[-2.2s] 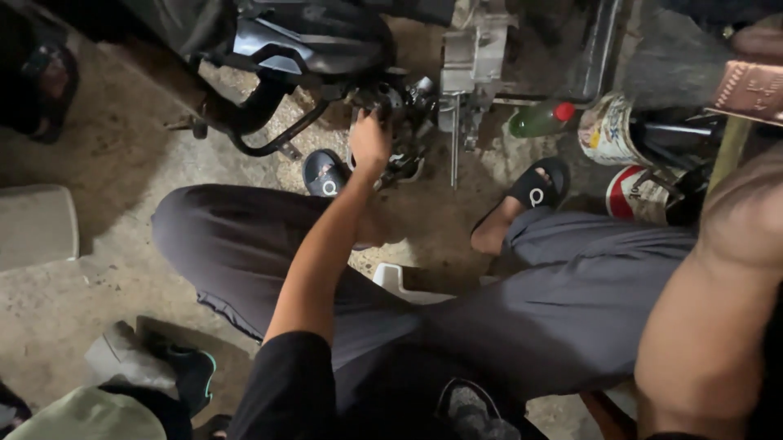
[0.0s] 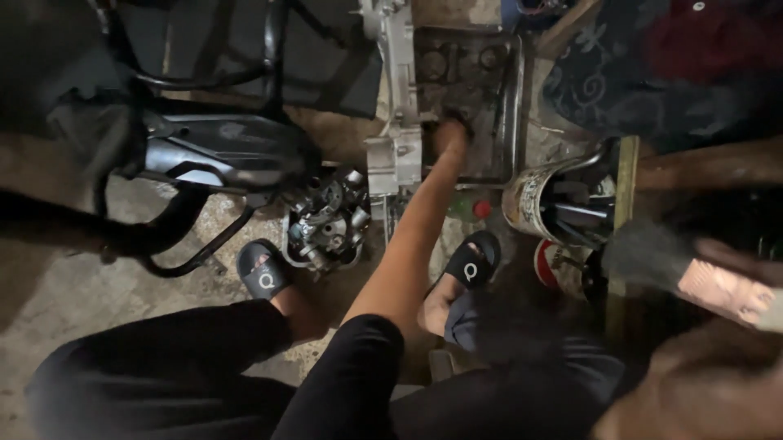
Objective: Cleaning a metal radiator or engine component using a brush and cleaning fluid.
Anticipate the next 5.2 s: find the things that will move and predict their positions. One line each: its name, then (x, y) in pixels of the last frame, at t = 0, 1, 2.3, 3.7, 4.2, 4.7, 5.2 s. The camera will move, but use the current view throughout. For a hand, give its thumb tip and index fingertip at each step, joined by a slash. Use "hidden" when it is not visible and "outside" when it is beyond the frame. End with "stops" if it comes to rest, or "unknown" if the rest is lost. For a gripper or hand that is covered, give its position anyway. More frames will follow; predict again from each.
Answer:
paintbrush with red-tipped wooden handle: (722, 281) (465, 213) (539, 325) (377, 298) (367, 305) (453, 237) (451, 228)
plastic bottle of green liquid with red cap: (467, 208) (467, 208) (518, 234) (416, 351) (414, 363) (450, 276) (442, 233)
curved flat metal plate: hidden (308, 248) (294, 235) (348, 248) (340, 247) (328, 251) (297, 279)
left hand: (457, 127)/(462, 137) (300, 262)/(310, 221) (274, 269)/(293, 226) (321, 259)/(343, 238) (313, 256)/(337, 233) (317, 270)/(333, 239) (296, 294)/(304, 266)
right hand: (781, 286)/(705, 288) (437, 244)/(474, 207) (481, 282)/(523, 246) (328, 327)/(349, 319) (313, 342)/(341, 329) (414, 251)/(454, 262) (447, 255)/(459, 226)

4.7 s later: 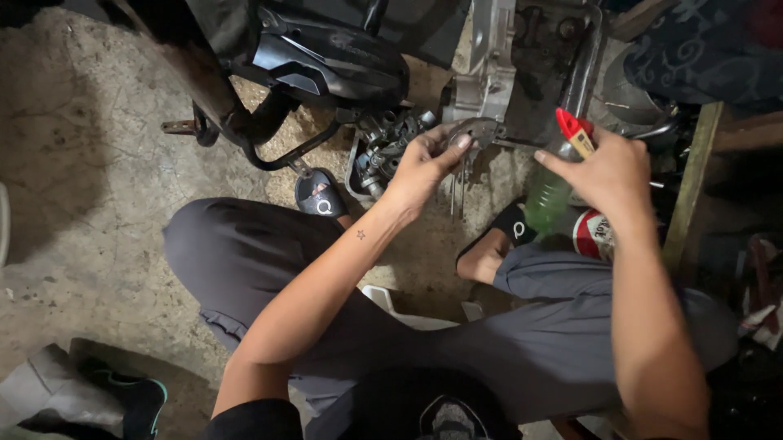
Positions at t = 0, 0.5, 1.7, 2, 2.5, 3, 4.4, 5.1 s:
paintbrush with red-tipped wooden handle: (580, 141) (535, 164) (476, 185) (517, 163) (483, 196) (479, 205) (534, 180) (525, 204)
plastic bottle of green liquid with red cap: (551, 191) (517, 175) (569, 183) stops
curved flat metal plate: (475, 130) (465, 135) (459, 123) (468, 136) (464, 127) (459, 129) (477, 133) (481, 127)
left hand: (469, 141)/(474, 124) (473, 141)/(465, 130) (445, 132)/(455, 117) (452, 131)/(469, 120) (445, 131)/(465, 116) (443, 127)/(464, 112) (474, 157)/(486, 118) (475, 145)/(489, 110)
right hand: (537, 152)/(572, 167) (528, 188)/(542, 164) (468, 190)/(463, 163) (501, 158)/(499, 137) (464, 187)/(464, 166) (458, 204)/(457, 186) (485, 174)/(487, 167) (485, 186)/(489, 177)

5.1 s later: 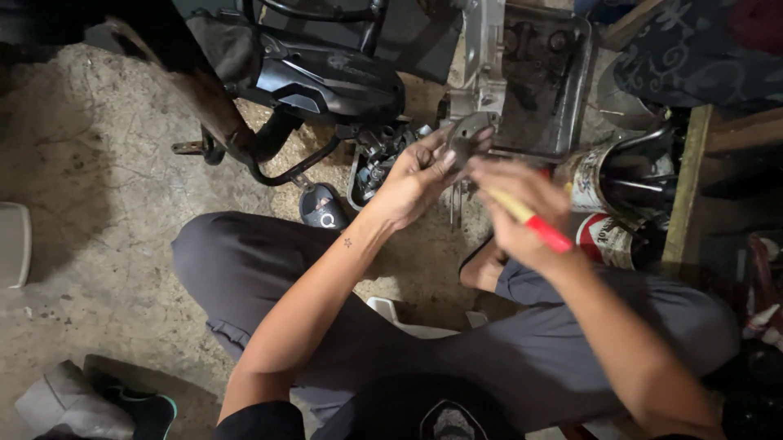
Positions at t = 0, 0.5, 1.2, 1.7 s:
paintbrush with red-tipped wooden handle: (510, 205) (521, 197) (522, 179) (567, 172)
left hand: (459, 151)/(473, 118) (443, 141)/(467, 120) (448, 153)/(466, 126) (455, 163)/(469, 131)
right hand: (471, 190)/(475, 180) (482, 190)/(482, 183) (482, 171)/(487, 170) (525, 154)/(534, 152)

